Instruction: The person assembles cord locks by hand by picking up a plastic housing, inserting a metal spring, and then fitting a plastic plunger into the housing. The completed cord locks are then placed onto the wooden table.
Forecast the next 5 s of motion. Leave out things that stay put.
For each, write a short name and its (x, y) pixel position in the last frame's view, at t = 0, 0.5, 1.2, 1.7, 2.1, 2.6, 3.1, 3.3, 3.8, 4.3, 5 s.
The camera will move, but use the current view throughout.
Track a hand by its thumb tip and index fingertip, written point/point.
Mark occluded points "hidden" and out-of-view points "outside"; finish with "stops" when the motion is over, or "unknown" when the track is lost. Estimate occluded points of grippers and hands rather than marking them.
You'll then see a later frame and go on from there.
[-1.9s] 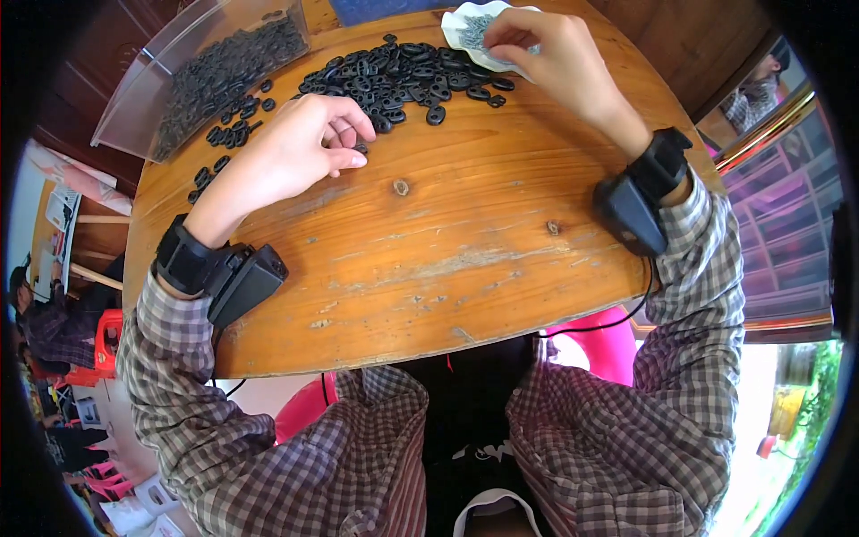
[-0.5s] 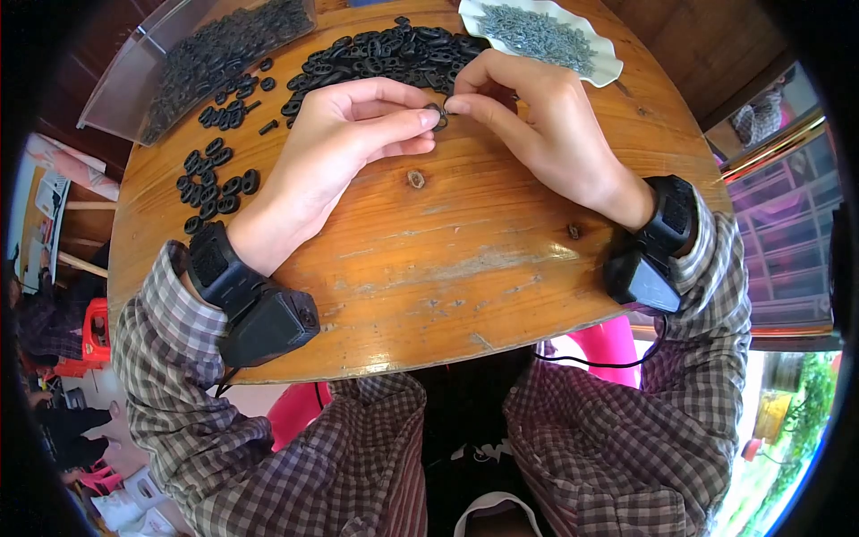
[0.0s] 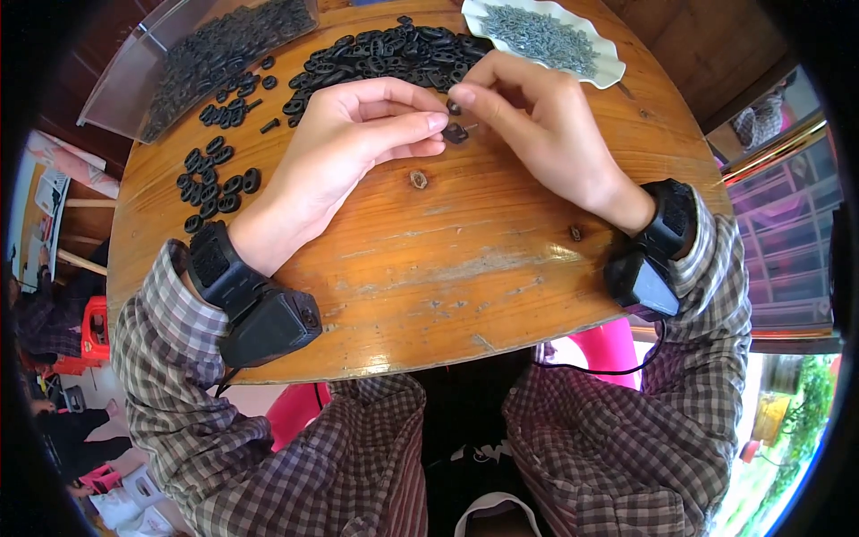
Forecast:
black plastic plunger: (455, 133) (455, 133) (452, 136) (452, 132) (451, 105) (453, 123) (459, 132) (455, 128) (452, 92) (461, 92) (455, 98)
small metal spring: (468, 126) (468, 126) (452, 124) (451, 119) (451, 93) (457, 112) hidden hidden hidden (443, 93) (440, 102)
black oval cord lock housing: hidden hidden hidden hidden hidden hidden hidden hidden hidden (411, 87) (424, 112)
left hand: (435, 115)/(442, 110) (428, 136)/(433, 119) (420, 127)/(420, 114) (423, 128)/(422, 116) (444, 115)/(451, 118) (442, 120)/(446, 123) (451, 127)/(454, 127) (444, 120)/(449, 122) (391, 107)/(396, 82) (409, 98)/(409, 75) (423, 125)/(425, 98)
right hand: (464, 90)/(470, 98) (543, 35)/(550, 23) (465, 133)/(461, 104) (464, 130)/(461, 109) (462, 116)/(461, 80) (472, 103)/(472, 96) (471, 109)/(487, 115) (469, 112)/(482, 115) (469, 93)/(474, 78) (472, 100)/(454, 80) (473, 103)/(463, 83)

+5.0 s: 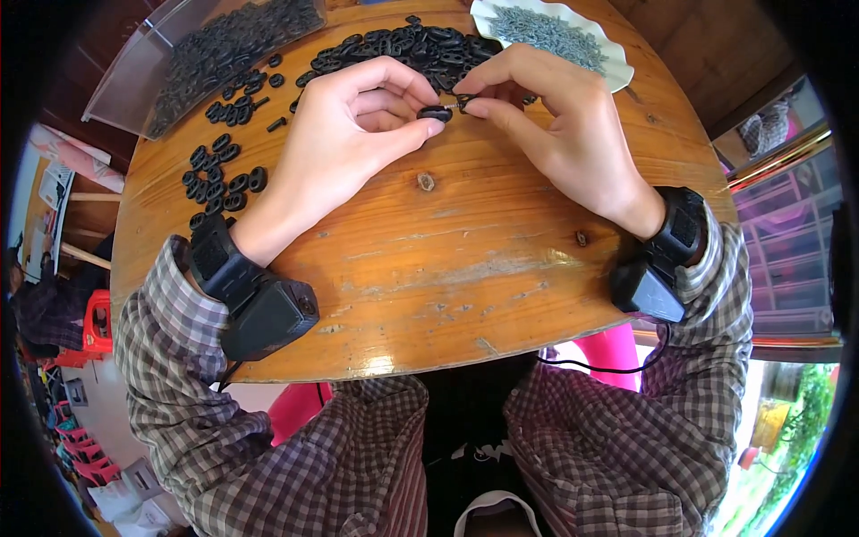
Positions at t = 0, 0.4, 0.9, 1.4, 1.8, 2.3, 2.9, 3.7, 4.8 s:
black plastic plunger: (466, 102) (460, 115) (467, 119) (472, 125) (464, 110) hidden hidden hidden hidden
black oval cord lock housing: (434, 114) (449, 125) (456, 127) (456, 126) (449, 110) (460, 132) hidden hidden hidden
black plastic plunger: hidden hidden hidden hidden hidden hidden hidden (388, 120) (462, 130)
left hand: (433, 127)/(435, 100) (443, 133)/(439, 88) (452, 135)/(448, 86) (448, 137)/(448, 92) (439, 119)/(432, 81) (443, 126)/(442, 84) outside (374, 104)/(373, 96) (443, 119)/(453, 104)
right hand: (483, 107)/(473, 86) (479, 116)/(464, 85) (479, 120)/(475, 93) (484, 122)/(477, 95) (477, 112)/(492, 87) (475, 150)/(453, 108) (528, 54)/(519, 13) (557, 44)/(560, 40) (490, 107)/(481, 94)

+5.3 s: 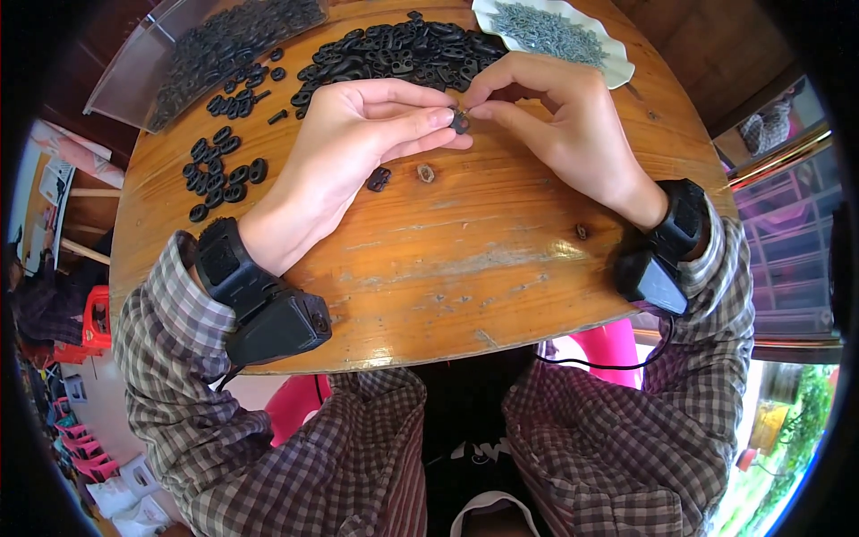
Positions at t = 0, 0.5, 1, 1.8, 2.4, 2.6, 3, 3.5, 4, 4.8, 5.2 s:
black plastic plunger: (459, 122) (457, 112) (482, 92) (475, 101) (472, 112) (473, 111) hidden hidden hidden hidden hidden
small metal spring: (464, 111) (465, 101) (474, 91) hidden hidden hidden hidden hidden hidden hidden hidden
black oval cord lock housing: hidden hidden (437, 107) (441, 99) (457, 113) (457, 112) (479, 155) hidden hidden hidden hidden
black plastic plunger: hidden hidden hidden hidden hidden hidden hidden (428, 90) (433, 88) (410, 88) (427, 89)
left hand: (438, 111)/(451, 101) (438, 104)/(446, 91) (434, 114)/(443, 92) (434, 95)/(441, 85) (445, 107)/(450, 106) (448, 110)/(453, 101) (467, 145)/(463, 80) outside (419, 75)/(419, 62) (401, 88)/(414, 80) (415, 96)/(421, 90)
right hand: (484, 106)/(480, 95) (470, 115)/(476, 110) (485, 99)/(483, 82) (488, 104)/(478, 75) (481, 112)/(478, 89) (471, 128)/(455, 91) (481, 184)/(483, 136) (572, 44)/(570, 33) (571, 49)/(573, 43) (561, 29)/(570, 29) (492, 68)/(482, 53)

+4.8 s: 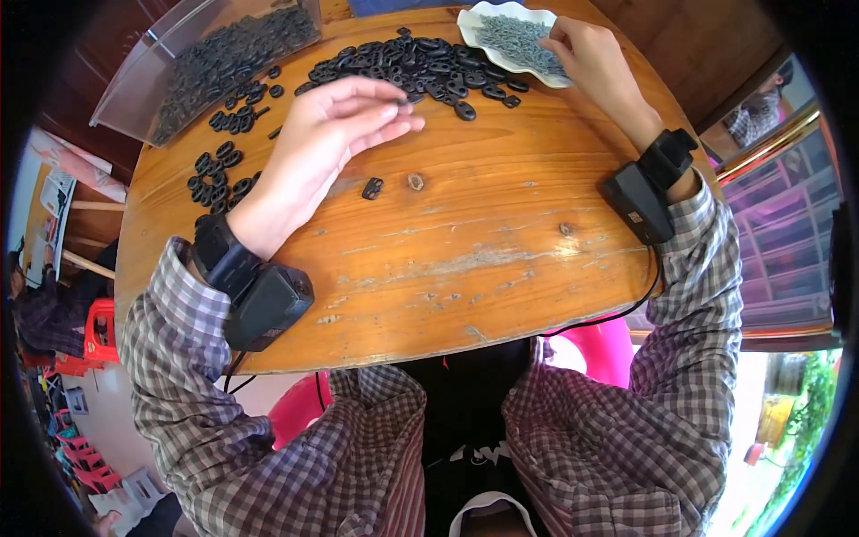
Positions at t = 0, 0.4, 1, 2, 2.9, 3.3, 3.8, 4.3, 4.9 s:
black plastic plunger: (403, 103) (419, 103) (433, 120) (420, 130) (437, 152) (426, 144) (436, 138) (445, 146) hidden
small metal spring: hidden (460, 84) (443, 119) (438, 135) (435, 134) (434, 133) (440, 128) hidden hidden
left hand: (393, 104)/(405, 96) (406, 112)/(412, 105) (429, 129)/(433, 124) (426, 143)/(430, 138) (441, 166)/(439, 159) (440, 159)/(437, 152) (447, 152)/(438, 153) (453, 164)/(442, 163) (384, 197)/(376, 169)
right hand: (544, 40)/(554, 38) (477, 82)/(467, 68) (455, 118)/(438, 101) (468, 117)/(451, 98) (440, 135)/(441, 128) (450, 133)/(454, 129) (523, 44)/(531, 40) (452, 133)/(459, 130) (466, 121)/(468, 111)

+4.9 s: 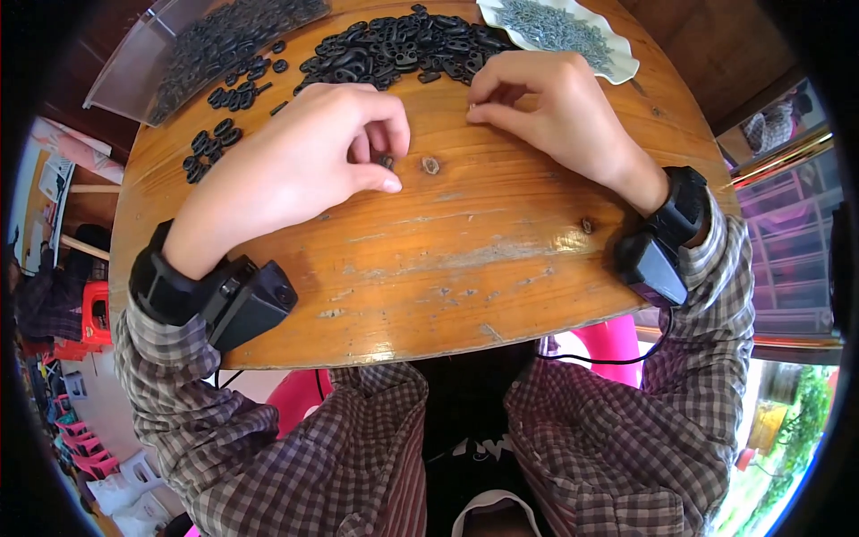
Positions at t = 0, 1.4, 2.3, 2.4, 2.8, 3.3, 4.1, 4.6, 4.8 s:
black plastic plunger: hidden (478, 83) (474, 87) (472, 89) (475, 91) (474, 94) (476, 111) hidden hidden
black oval cord lock housing: hidden (393, 62) (448, 105) (450, 103) (456, 97) (457, 95) (458, 111) (480, 144) (477, 139)
black plastic plunger: (384, 161) (359, 115) stops
left hand: (391, 181)/(383, 151) (379, 68)/(390, 46) (437, 109)/(444, 88) (437, 107)/(444, 88) (435, 91)/(448, 84) (435, 103)/(443, 84) (441, 117)/(446, 109) (459, 138)/(453, 61) (453, 130)/(450, 54)
right hand: (481, 102)/(484, 92) (492, 86)/(487, 76) (490, 92)/(484, 82) (487, 97)/(483, 86) (489, 95)/(488, 84) (486, 99)/(485, 94) (483, 113)/(481, 100) (480, 165)/(474, 123) (481, 166)/(473, 113)

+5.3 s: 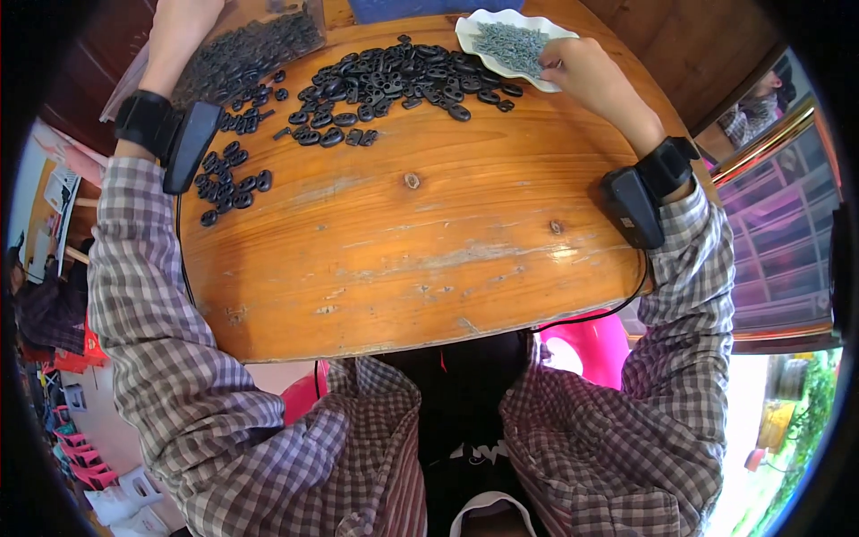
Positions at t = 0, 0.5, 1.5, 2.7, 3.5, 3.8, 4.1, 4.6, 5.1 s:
black plastic plunger: (369, 137) (372, 134) (433, 128) (433, 131) (436, 130) (436, 131) (437, 134) (440, 134) (449, 134)
left hand: outside (362, 128)/(368, 112) (424, 133)/(426, 123) (425, 138)/(428, 122) (429, 136)/(430, 123) (431, 138)/(432, 126) (430, 138)/(434, 124) (432, 137)/(434, 121) (337, 105)/(343, 81)
right hand: (548, 66)/(547, 59) (547, 64)/(548, 56) (468, 116)/(462, 111) (461, 123)/(459, 107) (459, 124)/(450, 103) (460, 127)/(453, 115) (455, 131)/(459, 127) (456, 130)/(461, 131) (472, 130)/(466, 123)

